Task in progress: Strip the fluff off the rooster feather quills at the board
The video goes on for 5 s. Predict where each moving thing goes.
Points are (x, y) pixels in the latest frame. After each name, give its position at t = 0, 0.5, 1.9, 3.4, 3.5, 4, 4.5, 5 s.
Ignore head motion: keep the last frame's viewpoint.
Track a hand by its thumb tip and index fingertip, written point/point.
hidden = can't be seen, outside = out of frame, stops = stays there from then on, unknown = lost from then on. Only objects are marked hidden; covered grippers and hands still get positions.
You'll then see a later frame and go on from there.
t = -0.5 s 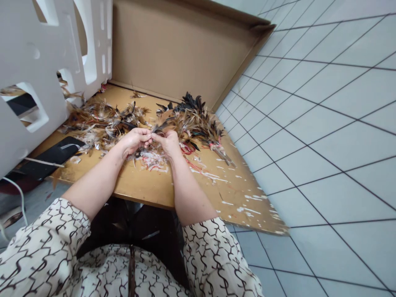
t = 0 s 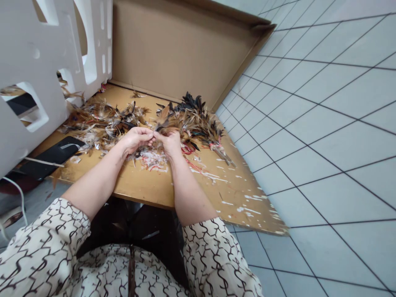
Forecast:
small bunch of brown rooster feathers: (160, 126) (160, 129) (147, 117) (150, 121) (152, 125) (153, 131) (152, 129) (153, 123)
left hand: (158, 137)/(155, 136) (157, 138)/(154, 137) (148, 127)/(145, 128) (150, 130)/(148, 131) (151, 131)/(149, 132) (155, 136)/(152, 136) (151, 132)/(148, 133) (155, 134)/(150, 134)
right hand: (151, 130)/(158, 134) (150, 131)/(155, 135) (163, 129)/(164, 129) (157, 133)/(160, 136) (155, 132)/(158, 135) (152, 131)/(156, 134) (153, 130)/(155, 134) (149, 132)/(153, 135)

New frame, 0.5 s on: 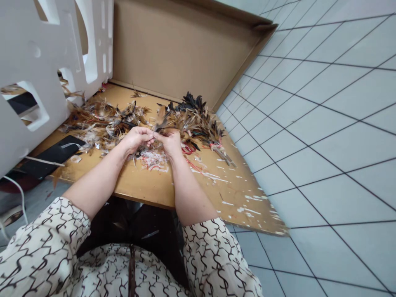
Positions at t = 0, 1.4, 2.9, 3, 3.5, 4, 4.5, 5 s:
small bunch of brown rooster feathers: (160, 129) (148, 117) (151, 121) (153, 124) (154, 131) (153, 128) (154, 123) (157, 123)
left hand: (157, 137)/(154, 137) (149, 127)/(146, 127) (151, 129)/(148, 130) (151, 131)/(149, 131) (155, 136)/(152, 136) (152, 132)/(149, 133) (155, 133)/(150, 133) (155, 135)/(152, 134)
right hand: (151, 130)/(156, 134) (164, 129)/(165, 129) (158, 133)/(161, 136) (155, 132)/(159, 135) (152, 131)/(157, 134) (153, 130)/(156, 133) (150, 132)/(154, 134) (150, 133)/(155, 135)

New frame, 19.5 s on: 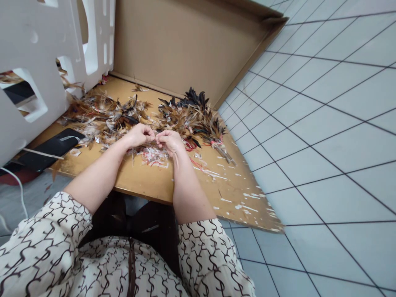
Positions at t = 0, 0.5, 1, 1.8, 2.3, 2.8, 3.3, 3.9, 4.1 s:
small bunch of brown rooster feathers: (155, 139) (153, 137) (151, 134) (153, 135) (152, 133) (153, 134) (153, 135) (152, 129) (156, 124)
left hand: (155, 139)/(153, 140) (153, 138)/(153, 133) (149, 138)/(153, 133) (154, 135)/(154, 133) (150, 132)/(152, 132) (150, 130)/(151, 129) (153, 131)/(150, 132) stops
right hand: (155, 139)/(157, 137) (151, 137)/(155, 136) (153, 136)/(152, 138) (157, 133)/(154, 135) (155, 132)/(155, 135) (155, 129)/(161, 131) (154, 129)/(161, 131) (151, 130)/(157, 132) (151, 132)/(156, 132)

